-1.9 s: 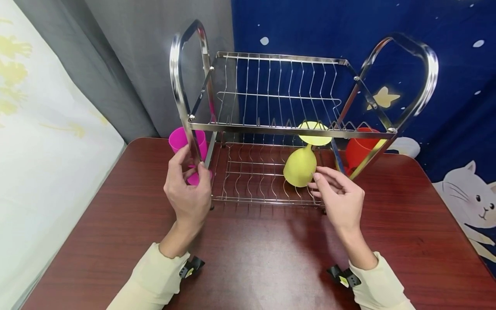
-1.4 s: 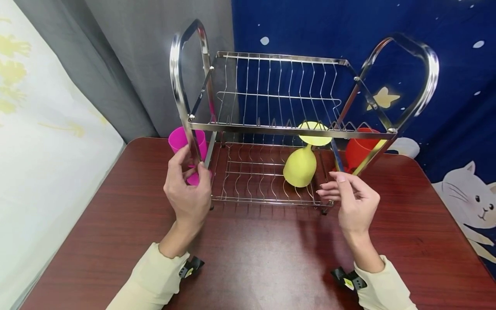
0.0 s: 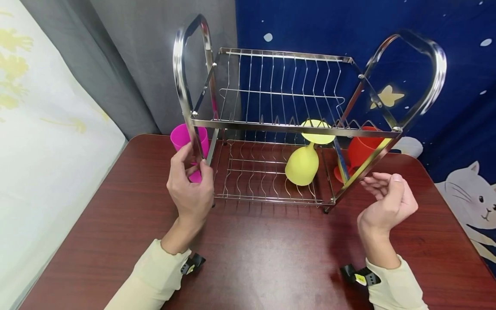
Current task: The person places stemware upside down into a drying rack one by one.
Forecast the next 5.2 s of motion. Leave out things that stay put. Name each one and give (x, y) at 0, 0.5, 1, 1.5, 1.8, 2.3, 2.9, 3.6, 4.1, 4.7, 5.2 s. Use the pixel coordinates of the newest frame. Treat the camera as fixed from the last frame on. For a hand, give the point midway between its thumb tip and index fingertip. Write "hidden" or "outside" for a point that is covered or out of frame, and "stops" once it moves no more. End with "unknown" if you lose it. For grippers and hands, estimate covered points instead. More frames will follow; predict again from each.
red plastic goblet: (362, 151) (362, 151) (362, 151) (362, 151) (362, 151) (362, 151) (362, 151) (363, 149) (363, 150) (366, 152) (370, 158)
right hand: (383, 174) (389, 166) (380, 158) (374, 154) (374, 154) (376, 151) (368, 143) (366, 144) (367, 146) (369, 148) (374, 154)

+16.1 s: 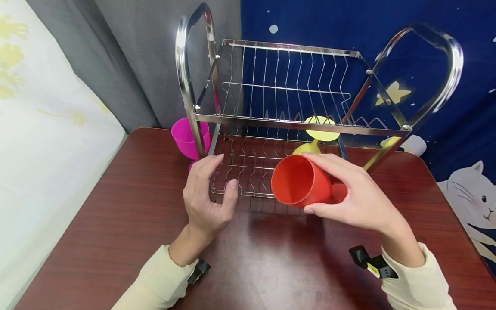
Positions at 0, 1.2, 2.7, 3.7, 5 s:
red plastic goblet: (307, 183) (301, 184) (296, 184) (294, 182) (285, 183)
left hand: (222, 167) (256, 175) (267, 177) (263, 176) (256, 176)
right hand: (301, 184) (290, 187) (275, 188) (274, 187) (277, 190)

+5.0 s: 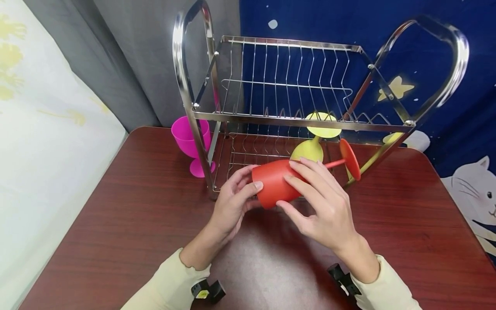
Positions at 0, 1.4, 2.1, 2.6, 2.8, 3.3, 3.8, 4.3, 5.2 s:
left hand: (256, 175) (259, 181) (261, 180) (264, 181) (265, 182) (263, 181) (257, 179) (248, 176) (219, 163)
right hand: (277, 188) (297, 191) (305, 178) (295, 180) (294, 180) (295, 181) (291, 183) (289, 181) (289, 177)

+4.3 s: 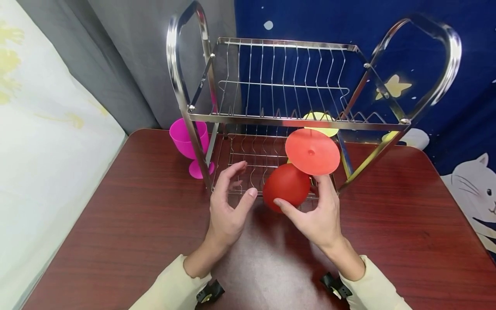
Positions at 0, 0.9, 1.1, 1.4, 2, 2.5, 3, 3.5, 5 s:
red plastic goblet: (292, 181) (292, 178) (292, 177) (290, 176) (286, 171) (281, 169) (279, 168) (275, 165) (269, 157)
left hand: (245, 177) (216, 164) (211, 164) (205, 162) (189, 153) (188, 146) stops
right hand: (286, 181) (286, 177) (285, 177) (283, 175) (280, 171) (276, 170) (274, 168) (270, 165) (266, 156)

